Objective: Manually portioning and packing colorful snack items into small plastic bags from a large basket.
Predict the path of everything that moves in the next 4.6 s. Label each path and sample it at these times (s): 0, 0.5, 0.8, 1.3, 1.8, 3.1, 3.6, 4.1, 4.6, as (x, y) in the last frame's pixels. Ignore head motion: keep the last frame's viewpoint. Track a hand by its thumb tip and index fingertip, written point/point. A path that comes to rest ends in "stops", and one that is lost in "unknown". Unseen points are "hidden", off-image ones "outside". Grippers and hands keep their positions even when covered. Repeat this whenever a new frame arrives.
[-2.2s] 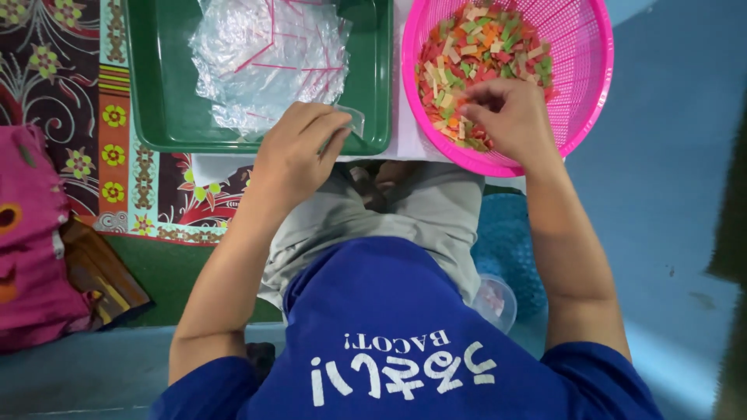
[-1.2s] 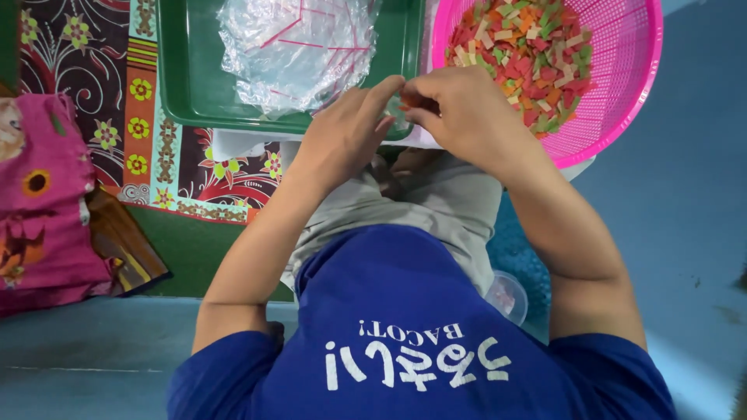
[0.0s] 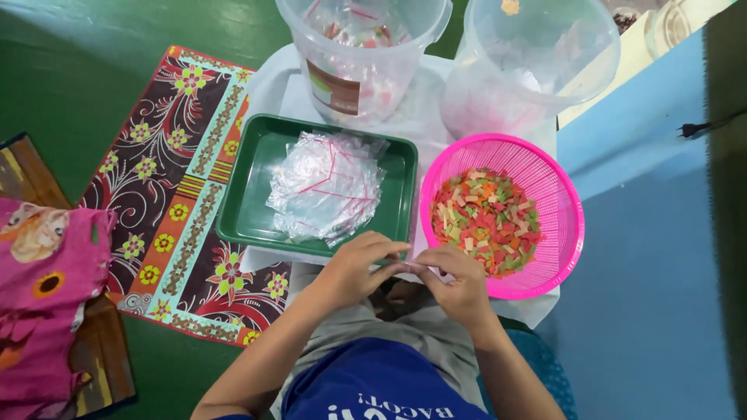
small clear zip bag: (411, 267) (407, 268) (541, 196) hidden hidden hidden hidden hidden hidden
small clear zip bag: hidden hidden hidden hidden hidden (390, 248) (385, 266) (385, 272) (388, 275)
left hand: (404, 266)/(410, 248) (404, 268)/(407, 264) (369, 243)/(368, 220) (336, 228)/(331, 209) (336, 213)/(331, 217) (373, 257)/(379, 231) (378, 277)/(374, 274) (386, 288)/(384, 284) (383, 273)/(378, 270)
right hand: (412, 266)/(413, 265) (416, 269)/(417, 268) (578, 206)/(572, 213) (420, 124)/(447, 81) (407, 260)/(412, 243) (409, 261)/(409, 249) (392, 271)/(395, 255) (388, 281)/(394, 273) (393, 281)/(397, 278)

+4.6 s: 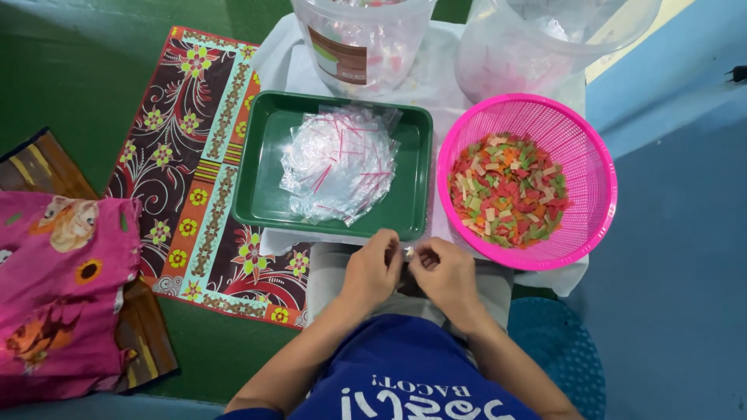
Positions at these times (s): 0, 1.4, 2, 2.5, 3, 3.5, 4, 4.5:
small clear zip bag: (407, 252) (390, 245) (379, 221) (376, 223) (398, 208) (392, 211) (400, 223) (419, 245)
green snack piece: hidden hidden (512, 181) (511, 186) (417, 193) (393, 209) hidden hidden
left hand: (402, 250)/(397, 247) (388, 250)/(386, 249) (373, 236)/(372, 229) (369, 236)/(368, 228) (391, 214)/(389, 204) (392, 220)/(386, 202) (400, 228)/(394, 222) (412, 251)/(420, 234)
right hand: (413, 258)/(417, 255) (501, 220)/(500, 212) (516, 189)/(516, 177) (515, 191)/(516, 180) (426, 201)/(424, 187) (405, 208)/(409, 198) (436, 225)/(463, 186) (424, 251)/(424, 244)

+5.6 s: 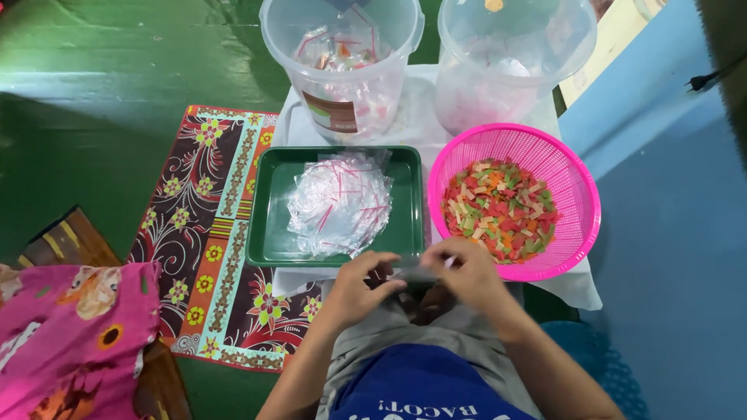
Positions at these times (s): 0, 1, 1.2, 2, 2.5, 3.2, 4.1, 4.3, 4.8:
small clear zip bag: hidden hidden hidden (386, 246) hidden hidden (393, 242) (394, 247) (367, 240)
left hand: (404, 285)/(399, 261) (350, 272)/(350, 264) (325, 228)/(318, 216) (373, 251)/(371, 245) (402, 250)/(400, 251) (404, 223)/(404, 223) (393, 254)/(380, 235) (383, 246)/(377, 240) (541, 308)/(590, 304)
right hand: (430, 260)/(430, 258) (428, 298)/(427, 293) (437, 310)/(436, 302) (419, 304)/(414, 289) (435, 299)/(432, 292) (432, 300)/(428, 293) (407, 247)/(409, 244) (403, 246)/(408, 241) (382, 223)/(385, 225)

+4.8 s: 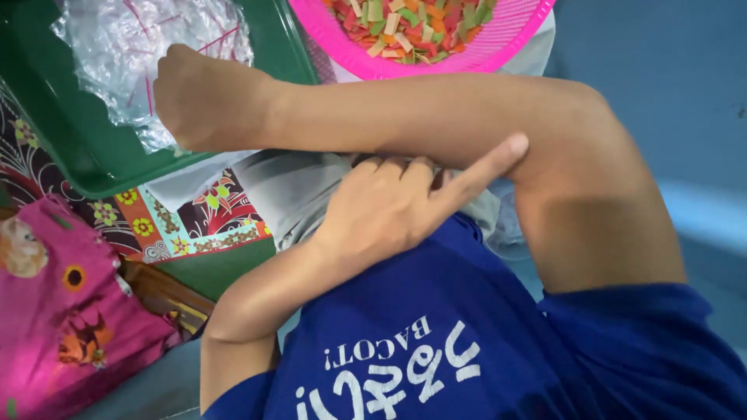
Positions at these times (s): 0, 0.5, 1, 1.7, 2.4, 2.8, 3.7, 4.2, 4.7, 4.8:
small clear zip bag: (181, 148) hidden hidden (320, 195) (308, 204) (332, 185) (230, 164) (248, 107) (249, 114) (254, 113)
tan snack piece: hidden hidden hidden hidden hidden hidden (370, 18) (252, 90) hidden hidden
left hand: (438, 163)/(502, 141) (340, 167)/(384, 144) (256, 204)/(224, 190) (315, 208)/(316, 211) (309, 247)/(321, 224) (324, 215)/(328, 198) (231, 179)/(217, 173) (256, 121)/(216, 93) (258, 127)/(227, 106) (260, 127)/(232, 103)
right hand: (187, 108)/(193, 107) (173, 118)/(182, 118) (231, 170)/(252, 167) (333, 203)/(353, 210) (330, 214)/(335, 208) (352, 185)/(367, 168) (383, 26)/(369, 8) (265, 92)/(249, 77) (352, 33)/outside (394, 39)/(370, 2)

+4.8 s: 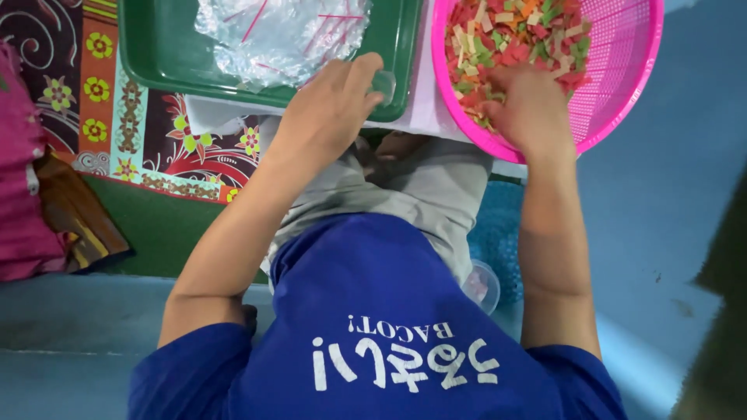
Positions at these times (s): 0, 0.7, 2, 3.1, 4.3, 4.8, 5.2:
small clear zip bag: (382, 86) (386, 91) (405, 136) outside hidden hidden hidden
left hand: (375, 100)/(374, 68) (378, 103)/(380, 70) (394, 139)/(405, 127) (366, 119)/(358, 119) (214, 21)/outside (303, 59)/(301, 50) (361, 109)/(362, 102)
right hand: (492, 105)/(491, 71) (460, 89)/(455, 58) (410, 141)/(413, 134) outside (420, 186)/(414, 172) (378, 137)/(386, 67) (383, 95)/(372, 39)

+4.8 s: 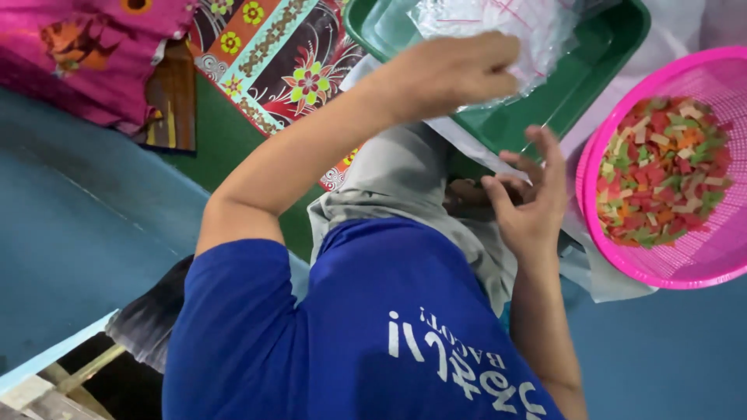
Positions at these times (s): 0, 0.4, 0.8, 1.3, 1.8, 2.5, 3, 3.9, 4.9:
small clear zip bag: hidden (492, 160) (514, 144) (502, 152) (510, 120) (491, 163) (542, 164) (549, 158) (544, 141)
left hand: (491, 92)/(497, 84) (507, 155)/(517, 151) (506, 148)/(506, 116) (483, 140)/(507, 138) (496, 105)/(506, 100) (493, 213)/(490, 198) (511, 186)/(510, 192) (528, 169)/(542, 163) (530, 154)/(539, 148)
right hand: (489, 183)/(538, 134) (527, 154)/(532, 106) (527, 142)/(533, 130) (512, 153)/(533, 126) (519, 158)/(543, 149) (494, 198)/(502, 199) (533, 193)/(539, 197) (598, 201)/(623, 174) (609, 191)/(631, 173)

